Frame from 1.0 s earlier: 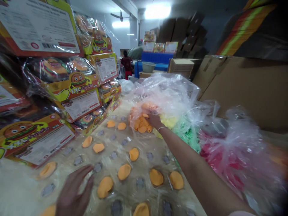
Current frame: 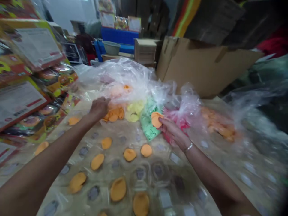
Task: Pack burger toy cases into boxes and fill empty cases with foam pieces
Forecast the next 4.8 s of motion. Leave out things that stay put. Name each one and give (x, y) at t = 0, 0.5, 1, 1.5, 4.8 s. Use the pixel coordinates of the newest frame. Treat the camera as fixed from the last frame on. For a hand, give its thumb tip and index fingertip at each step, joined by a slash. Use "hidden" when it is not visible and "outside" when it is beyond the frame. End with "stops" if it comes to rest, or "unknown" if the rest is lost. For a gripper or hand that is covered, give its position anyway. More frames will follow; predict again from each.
orange foam disc: (156, 121) (169, 168) (169, 211) (184, 167) (172, 153)
orange foam disc: (158, 116) (142, 157) (157, 203) (173, 200) hidden
left hand: (109, 108)/(112, 104) (147, 161)/(145, 161) (161, 200)/(160, 187) (177, 210)/(175, 208) (116, 89)/(119, 89)
right hand: (158, 122)/(155, 120) (169, 168)/(166, 162) (171, 214)/(166, 209) (186, 163)/(182, 161) (120, 98)/(116, 93)

